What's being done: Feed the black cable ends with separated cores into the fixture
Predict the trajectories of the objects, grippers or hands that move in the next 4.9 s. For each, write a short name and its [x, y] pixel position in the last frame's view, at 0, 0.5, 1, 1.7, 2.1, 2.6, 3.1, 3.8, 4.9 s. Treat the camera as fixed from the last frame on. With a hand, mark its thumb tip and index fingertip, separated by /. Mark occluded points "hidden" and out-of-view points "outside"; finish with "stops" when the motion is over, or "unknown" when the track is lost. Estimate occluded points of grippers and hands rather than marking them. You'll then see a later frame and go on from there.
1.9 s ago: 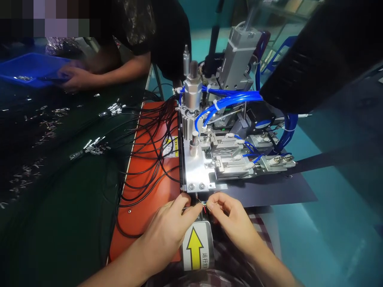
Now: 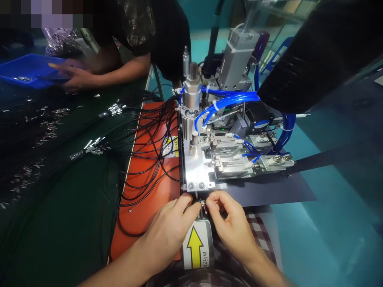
black cable with separated cores: [121, 229] [121, 229] [120, 229] [120, 228] [121, 229] [121, 228] [121, 230] [121, 230] [113, 226]
left hand: [188, 218]/[201, 210] [188, 217]/[202, 207] [186, 217]/[201, 208] [188, 217]/[202, 207] [190, 216]/[200, 209] [189, 214]/[201, 207] [186, 216]/[201, 205] [184, 217]/[197, 204] [163, 236]/[167, 209]
right hand: [209, 200]/[209, 208] [212, 199]/[212, 208] [202, 199]/[205, 207] [208, 196]/[208, 205] [204, 209]/[205, 217] [210, 205]/[211, 213] [212, 197]/[212, 210] [208, 196]/[208, 208] [206, 201]/[207, 213]

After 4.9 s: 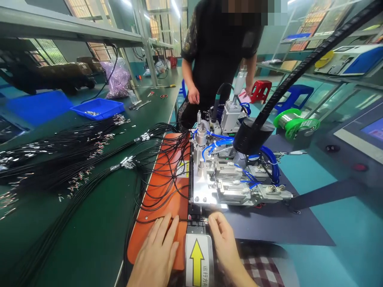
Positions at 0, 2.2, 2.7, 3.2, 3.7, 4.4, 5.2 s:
black cable with separated cores: [139, 222] [147, 215] stops
black cable with separated cores: hidden [155, 236] [158, 233] [156, 233] [157, 237] [155, 228] [158, 225]
right hand: [210, 216]/[211, 228] [210, 244]/[212, 244] [221, 227]/[221, 235] [219, 226]/[217, 236] [225, 259]/[225, 270] [216, 228]/[215, 236] [216, 232]/[213, 240]

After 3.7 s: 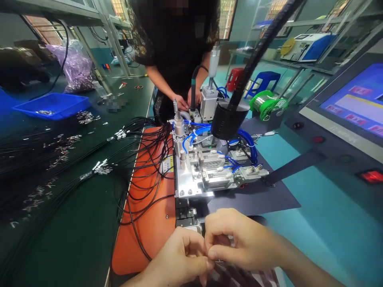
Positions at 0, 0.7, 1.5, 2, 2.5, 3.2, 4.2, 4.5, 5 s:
black cable with separated cores: [140, 246] [135, 238] [138, 234] [135, 235] [136, 236] [132, 241] [134, 240] [134, 237] [135, 236]
left hand: [217, 262]/[212, 267] [198, 221]/[197, 230] [198, 223]/[199, 229] [196, 224]/[196, 228] [197, 223]/[197, 225] [197, 216]/[192, 225] [202, 224]/[195, 231] [204, 229]/[196, 233] [203, 227]/[196, 234]
right hand: [214, 250]/[214, 261] [202, 222]/[203, 229] [202, 226]/[200, 233] [204, 224]/[204, 232] [197, 227]/[200, 238] [196, 223]/[198, 231] [200, 228]/[204, 232] [203, 232]/[207, 240] [205, 230]/[206, 237]

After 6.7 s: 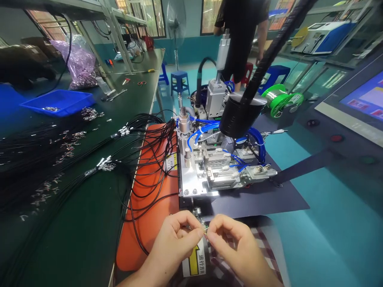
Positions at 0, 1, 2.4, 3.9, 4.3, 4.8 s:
black cable with separated cores: [138, 238] [138, 242] [129, 233] stops
left hand: [208, 227]/[200, 236] [206, 229]/[204, 236] [188, 221]/[198, 213] stops
right hand: [208, 231]/[211, 239] [205, 227]/[209, 239] [202, 206]/[205, 215] stops

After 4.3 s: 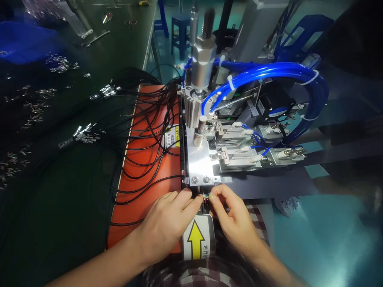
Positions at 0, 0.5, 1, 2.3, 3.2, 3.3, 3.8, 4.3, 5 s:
left hand: [193, 208]/[202, 198] [194, 209]/[202, 199] [193, 208]/[202, 199] [193, 209]/[202, 200] [192, 208]/[202, 199] [191, 208]/[202, 199] [187, 208]/[199, 203] [178, 209]/[194, 204] [181, 209]/[194, 209]
right hand: [212, 195]/[212, 203] [210, 194]/[211, 203] [212, 193]/[210, 197] [205, 203]/[205, 209] [211, 195]/[212, 204] [211, 193]/[211, 203] [208, 190]/[209, 202] [209, 193]/[209, 200] [205, 192]/[204, 198]

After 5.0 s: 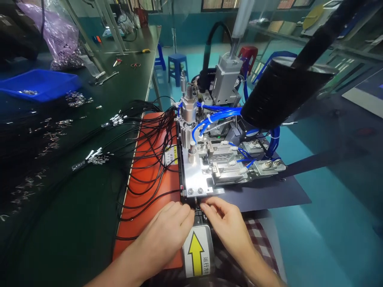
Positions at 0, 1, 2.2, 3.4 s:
left hand: [182, 220]/[194, 220] [183, 219]/[193, 220] [178, 227]/[192, 214] [171, 248]/[172, 220]

